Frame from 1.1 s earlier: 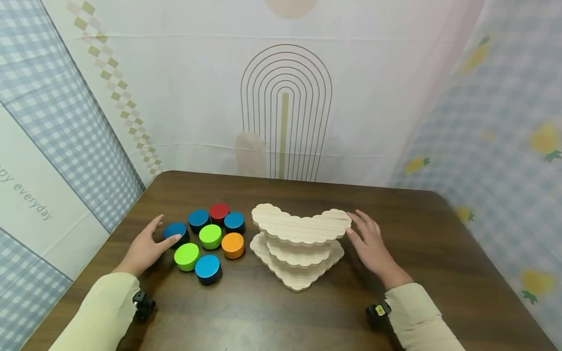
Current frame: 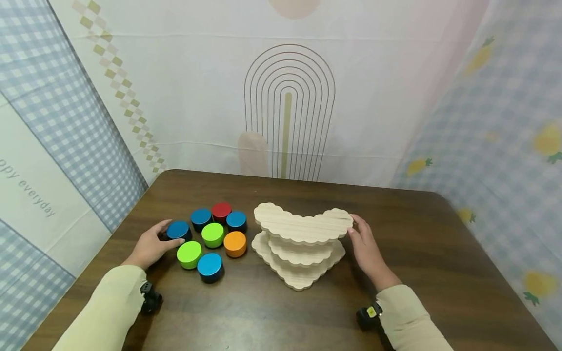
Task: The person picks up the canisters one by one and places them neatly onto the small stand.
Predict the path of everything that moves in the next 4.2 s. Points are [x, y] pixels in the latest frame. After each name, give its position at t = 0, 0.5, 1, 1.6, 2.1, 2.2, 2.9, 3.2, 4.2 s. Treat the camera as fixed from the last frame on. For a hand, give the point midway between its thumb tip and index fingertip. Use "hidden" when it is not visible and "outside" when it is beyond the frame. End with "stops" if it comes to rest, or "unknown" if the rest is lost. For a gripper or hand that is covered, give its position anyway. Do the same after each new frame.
blue round canister: [179, 233] [179, 233] [174, 231] [181, 217] [203, 210] [209, 209] [254, 204] [275, 204] [331, 210]
left hand: [181, 230] [181, 232] [176, 231] [183, 216] [205, 210] [211, 210] [257, 205] [279, 205] [334, 212]

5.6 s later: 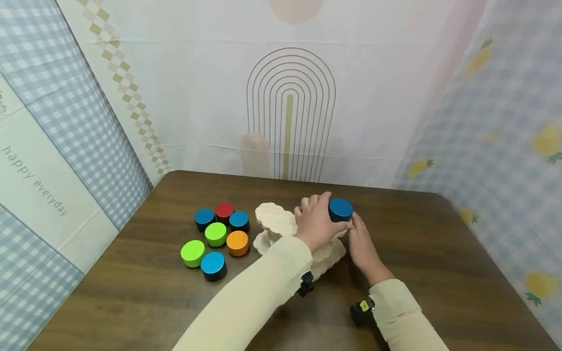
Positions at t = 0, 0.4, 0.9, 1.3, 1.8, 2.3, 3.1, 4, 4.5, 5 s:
lime green round canister: [193, 253] [193, 253] [193, 253] [193, 253] [193, 253] [193, 253] [193, 253] [189, 255] [186, 248] [193, 239]
left hand: [341, 207] [327, 197] [274, 194] [233, 201] [203, 210] [193, 225] [194, 252] [194, 257] [191, 252] [198, 240]

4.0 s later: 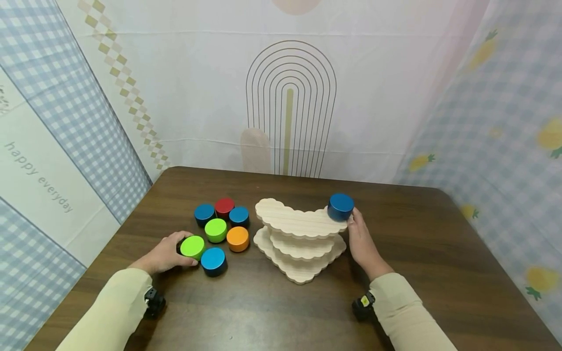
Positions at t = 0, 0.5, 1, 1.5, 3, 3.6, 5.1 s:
lime green round canister: [193, 249] [190, 243] [197, 233] [212, 225] [293, 208] [310, 211] [322, 217]
left hand: [198, 250] [195, 245] [202, 234] [217, 226] [297, 212] [314, 215] [325, 218]

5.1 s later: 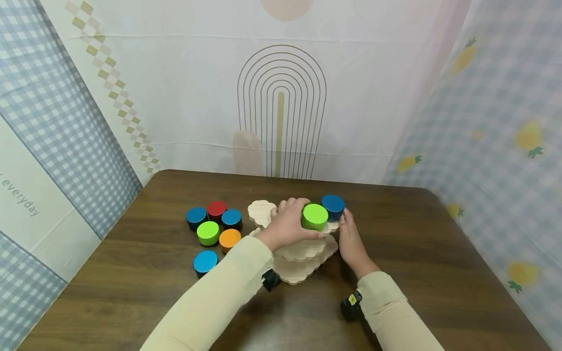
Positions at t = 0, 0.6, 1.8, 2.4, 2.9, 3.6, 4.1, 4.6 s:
blue round canister: [206, 263] [206, 263] [206, 263] [206, 263] [206, 263] [206, 264] [215, 251] [233, 231]
left hand: [317, 218] [286, 215] [219, 243] [211, 258] [211, 266] [211, 264] [219, 250] [237, 231]

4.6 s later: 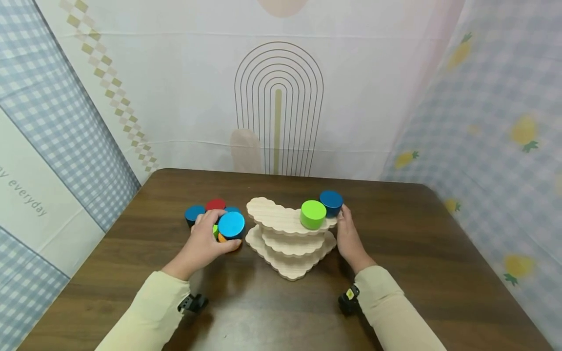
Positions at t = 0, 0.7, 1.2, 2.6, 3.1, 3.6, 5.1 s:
blue round canister: [232, 227] [263, 212] [274, 212] [284, 213] stops
left hand: [236, 228] [266, 213] [277, 213] [280, 211] [242, 206] [210, 213] [214, 227]

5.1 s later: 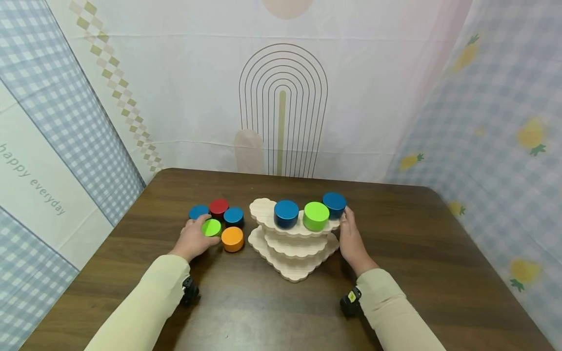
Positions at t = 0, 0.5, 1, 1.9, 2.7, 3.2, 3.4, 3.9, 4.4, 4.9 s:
lime green round canister: [212, 230] [211, 230] [209, 228] [217, 209] [248, 203] [257, 204] [260, 204] stops
left hand: [217, 227] [215, 231] [210, 229] [221, 209] [252, 204] [260, 204] [263, 205] [266, 203] [257, 203] [240, 213]

